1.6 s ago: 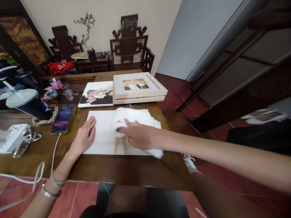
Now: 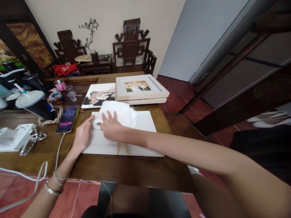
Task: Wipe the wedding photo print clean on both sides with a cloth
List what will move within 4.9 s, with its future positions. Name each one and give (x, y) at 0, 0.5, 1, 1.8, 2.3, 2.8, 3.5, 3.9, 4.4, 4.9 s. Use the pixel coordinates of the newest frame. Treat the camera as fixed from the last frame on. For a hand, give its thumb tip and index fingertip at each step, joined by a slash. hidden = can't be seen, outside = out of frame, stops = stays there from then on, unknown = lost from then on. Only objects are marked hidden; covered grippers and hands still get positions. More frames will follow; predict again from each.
white fluffy cloth: (115, 116) (120, 124) (110, 113) (154, 148) (147, 119) (152, 121) (154, 143) (147, 116) (154, 142) (138, 140)
left hand: (91, 121)/(95, 116) (99, 127)/(101, 122) (100, 128)/(101, 121) (101, 128)/(102, 121) (101, 128)/(101, 121) (101, 128)/(102, 121) (101, 128)/(101, 122) (101, 128)/(101, 121) (101, 128)/(101, 120) (100, 131)/(101, 120)
right hand: (107, 130)/(102, 126) (111, 135)/(110, 140) (104, 111)/(100, 117) (174, 162)/(154, 173) (145, 139)/(133, 136) (149, 125)/(137, 127) (160, 153)/(148, 159) (143, 122)/(132, 122) (152, 148)/(138, 149) (129, 168)/(119, 158)

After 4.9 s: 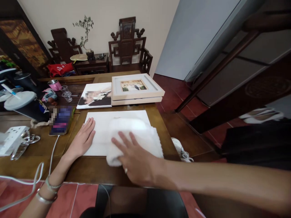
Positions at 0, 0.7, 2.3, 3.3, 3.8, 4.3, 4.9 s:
white fluffy cloth: (134, 140) (118, 128) (104, 138) (127, 116) (147, 151) (141, 117) (142, 116)
left hand: (96, 132)/(97, 121) (95, 131)/(97, 121) (81, 123)/(85, 114) (95, 131)/(97, 122) stops
right hand: (125, 169)/(114, 159) (107, 150)/(103, 144) (97, 163)/(93, 161) (119, 112)/(115, 116) (162, 172)/(149, 181) (137, 134)/(128, 131) (140, 122)/(131, 123)

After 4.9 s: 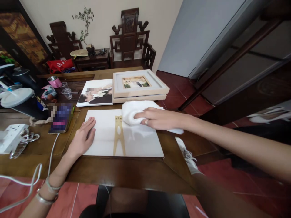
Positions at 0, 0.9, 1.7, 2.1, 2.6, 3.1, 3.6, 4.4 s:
white fluffy cloth: (145, 115) hidden (141, 117) (138, 146) (125, 116) (125, 138) (116, 141) (107, 147)

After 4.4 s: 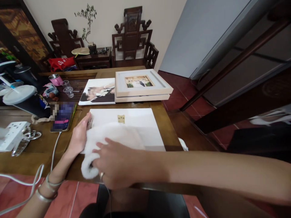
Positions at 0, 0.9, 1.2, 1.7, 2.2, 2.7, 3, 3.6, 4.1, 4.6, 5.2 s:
white fluffy cloth: (110, 146) (140, 111) (152, 124) (149, 114) (155, 145) (149, 119) (155, 145) (151, 132) (150, 119) (156, 152) (139, 140)
right hand: (102, 170)/(101, 168) (130, 107)/(127, 111) (149, 147)/(139, 148) (145, 124)/(136, 125) (158, 164)/(147, 169) (142, 137)/(133, 135) (155, 169)/(146, 170) (145, 154)/(138, 151) (145, 128)/(142, 131) (159, 176)/(151, 177) (127, 168)/(118, 159)

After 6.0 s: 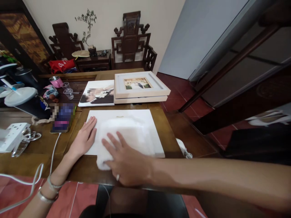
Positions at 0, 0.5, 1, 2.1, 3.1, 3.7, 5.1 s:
white fluffy cloth: (125, 142) (115, 119) (119, 133) (100, 113) (153, 141) (154, 148) hidden
right hand: (111, 169)/(105, 159) (102, 137)/(98, 130) (104, 143)/(102, 140) (89, 109)/(90, 115) (153, 148)/(149, 152) (156, 175)/(138, 171) unknown

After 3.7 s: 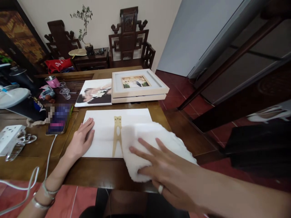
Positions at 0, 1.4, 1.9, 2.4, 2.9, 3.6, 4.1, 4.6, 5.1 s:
white fluffy cloth: (152, 150) hidden (152, 142) (134, 150) (121, 118) (113, 117) (115, 155) (99, 133) (110, 118)
left hand: (95, 131)/(97, 122) (95, 131)/(96, 122) (95, 131)/(96, 123) (95, 131)/(96, 120) (94, 131)/(96, 120) (92, 131)/(96, 121) (92, 131)/(95, 121) (74, 125)/(80, 113) (91, 131)/(95, 121)

